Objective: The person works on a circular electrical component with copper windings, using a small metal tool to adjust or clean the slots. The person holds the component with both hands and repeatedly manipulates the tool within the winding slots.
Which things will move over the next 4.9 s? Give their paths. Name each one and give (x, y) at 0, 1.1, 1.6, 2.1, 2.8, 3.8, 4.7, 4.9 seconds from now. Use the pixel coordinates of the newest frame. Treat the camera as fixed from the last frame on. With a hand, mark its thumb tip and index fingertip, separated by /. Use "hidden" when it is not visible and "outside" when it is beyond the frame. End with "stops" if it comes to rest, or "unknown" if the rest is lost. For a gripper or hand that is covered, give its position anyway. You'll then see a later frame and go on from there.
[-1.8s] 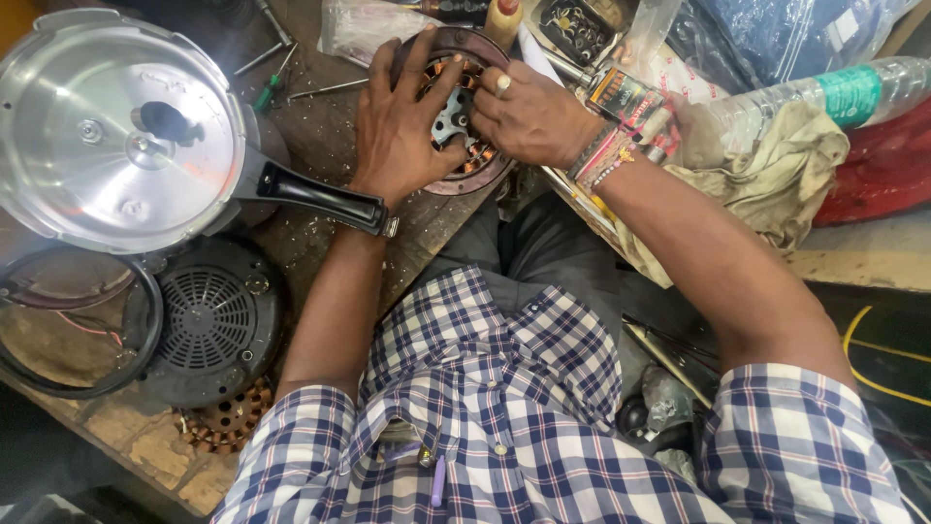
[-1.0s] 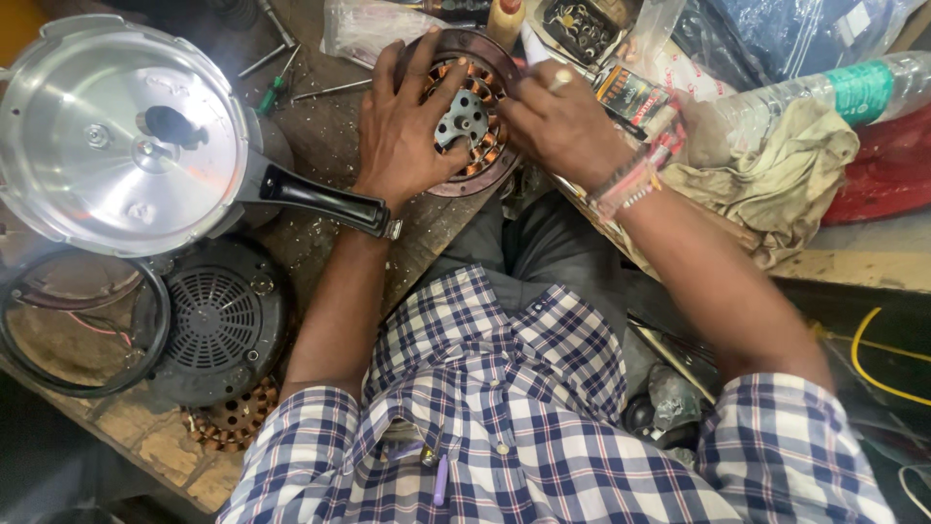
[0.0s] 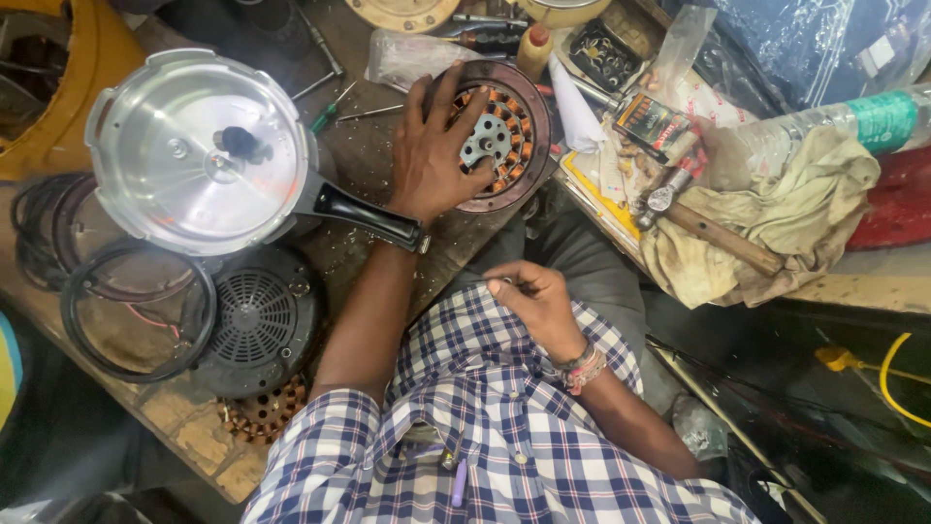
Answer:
small thin metal pick tool: (495, 281) (506, 292) (507, 286) hidden hidden hidden (493, 172) (493, 172)
right hand: (495, 285)/(490, 278) (493, 293)/(493, 279) (493, 292)/(493, 278) (549, 249)/(550, 238) (556, 126)/(560, 106) (582, 127)/(580, 99) (496, 186)/(498, 176) (496, 186)/(497, 176)

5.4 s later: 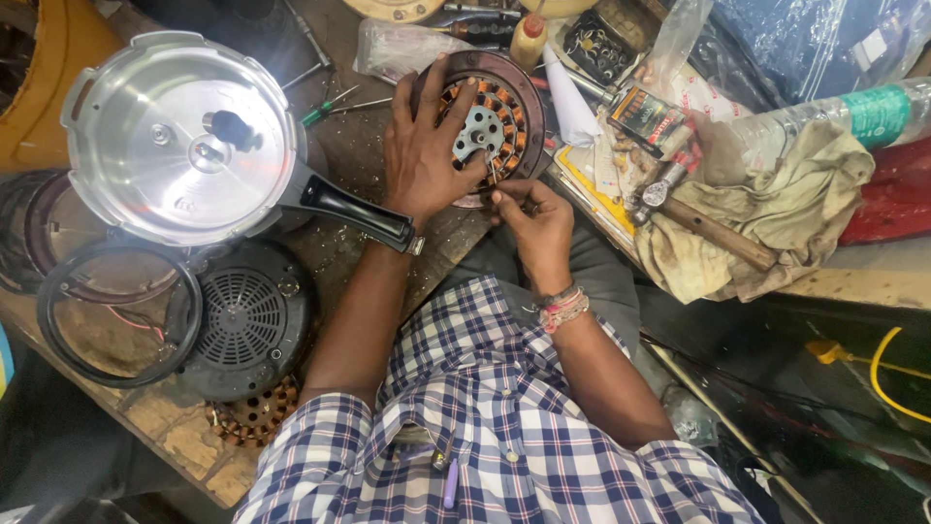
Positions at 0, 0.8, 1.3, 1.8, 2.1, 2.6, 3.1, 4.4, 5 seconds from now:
small thin metal pick tool: (495, 178) (490, 168) (489, 168) (487, 169) (482, 176) hidden hidden hidden (538, 94)
right hand: (497, 196)/(498, 188) (493, 192)/(495, 184) (489, 188)/(493, 183) (485, 191)/(488, 182) (483, 190)/(485, 185) (712, 136)/(596, 154) (558, 118)/(560, 108) (562, 96)/(567, 88) (553, 105)/(543, 82)

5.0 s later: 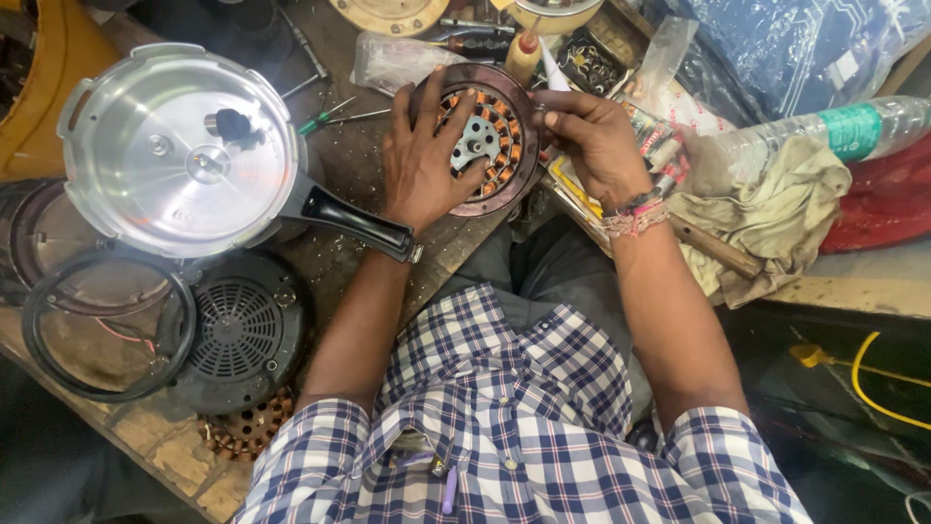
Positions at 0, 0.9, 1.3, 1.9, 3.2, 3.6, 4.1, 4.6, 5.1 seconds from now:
small thin metal pick tool: (535, 106) (533, 121) (492, 134) (509, 133) hidden hidden hidden hidden hidden
right hand: (550, 117)/(540, 95) (544, 123)/(546, 114) (514, 144)/(513, 129) (525, 153)/(517, 135) (496, 157)/(499, 146) (491, 159)/(495, 146) (504, 151)/(492, 137) stops

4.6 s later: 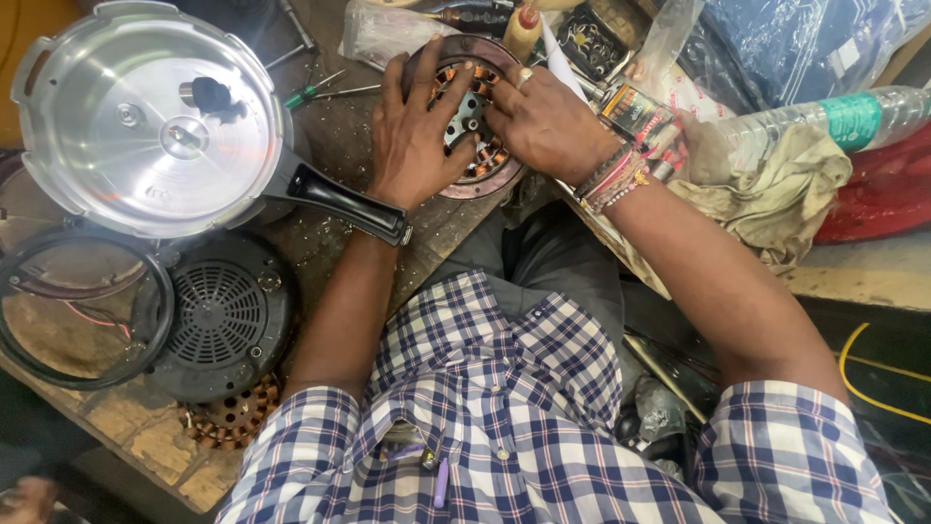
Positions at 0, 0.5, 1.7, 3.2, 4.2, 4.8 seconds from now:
small thin metal pick tool: hidden hidden (522, 148) (568, 98) (498, 126) (489, 130)
left hand: (465, 145)/(467, 68) (463, 144)/(467, 68) (471, 142)/(465, 69) (469, 141)/(459, 69) (470, 159)/(482, 105) (476, 164)/(468, 122)
right hand: (502, 131)/(494, 113) (497, 132)/(493, 118) (530, 158)/(535, 149) (571, 110)/(578, 99) (510, 141)/(504, 116) (495, 141)/(494, 119)

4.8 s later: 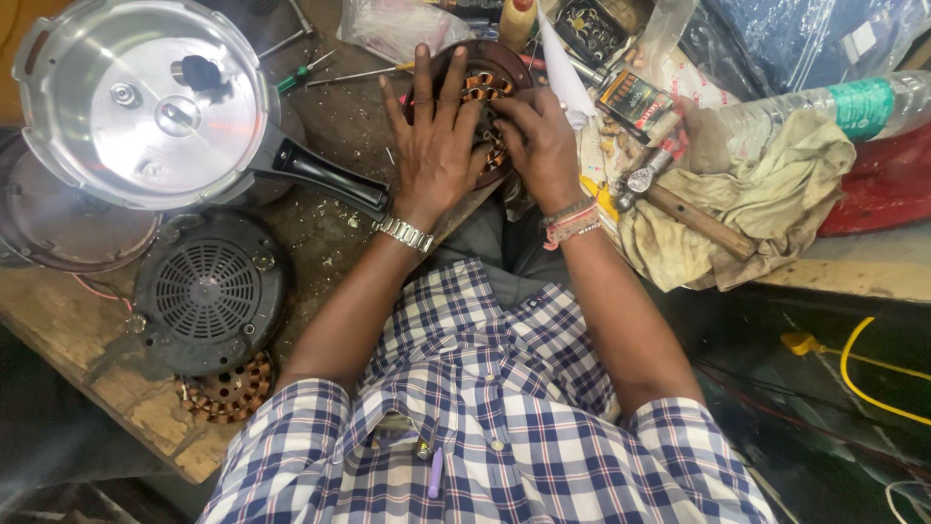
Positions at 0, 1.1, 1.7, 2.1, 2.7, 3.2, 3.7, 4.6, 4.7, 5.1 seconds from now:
small thin metal pick tool: (495, 115) (496, 122) (500, 124) (499, 131) (499, 124) (503, 128) (504, 135) (497, 143) stops
left hand: (481, 150)/(474, 106) (489, 142)/(485, 134) (489, 146)/(483, 133) (491, 144)/(482, 130) (494, 141)/(484, 132) (491, 146)/(485, 130) (480, 145)/(496, 128) (487, 148)/(494, 131) (487, 148)/(493, 132) (489, 144)/(488, 135)
right hand: (501, 126)/(500, 104) (503, 129)/(504, 117) (511, 132)/(505, 117) (508, 136)/(507, 125) (507, 134)/(507, 119) (516, 141)/(512, 129) (514, 146)/(517, 136) (495, 146)/(503, 143) stops

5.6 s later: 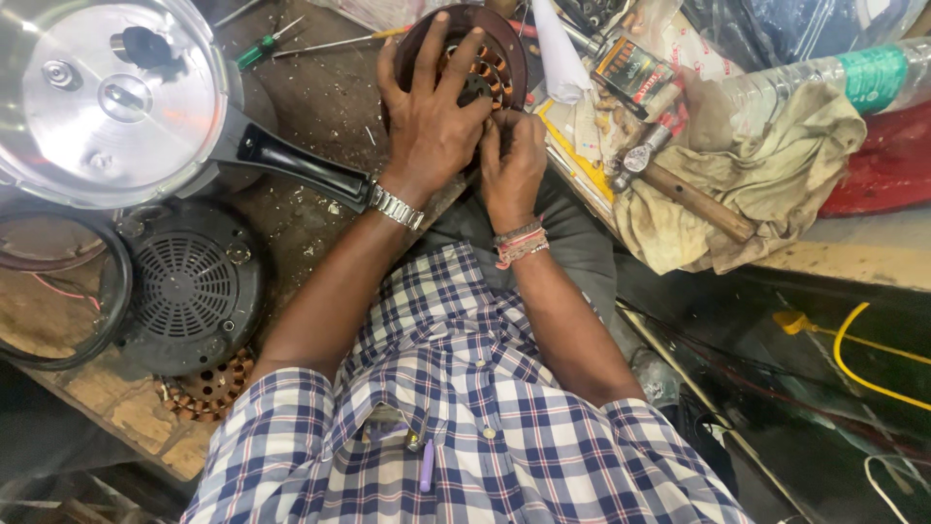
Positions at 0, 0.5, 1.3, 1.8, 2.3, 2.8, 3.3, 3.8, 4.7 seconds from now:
small thin metal pick tool: (490, 119) (492, 117) (486, 127) (500, 87) (485, 100) hidden hidden hidden hidden
left hand: (482, 113)/(479, 110) (481, 111)/(475, 106) (475, 112)/(470, 108) (472, 117)/(468, 94) (466, 120)/(468, 86) (465, 115)/(472, 70) (465, 121)/(473, 70) (470, 122)/(454, 96) (476, 121)/(456, 69)
right hand: (490, 123)/(498, 122) (493, 120)/(499, 110) (490, 132)/(493, 123) (510, 87)/(510, 77) (498, 106)/(488, 88) (497, 107)/(488, 99) (501, 108)/(488, 102) (498, 105)/(481, 98) (498, 113)/(483, 104)

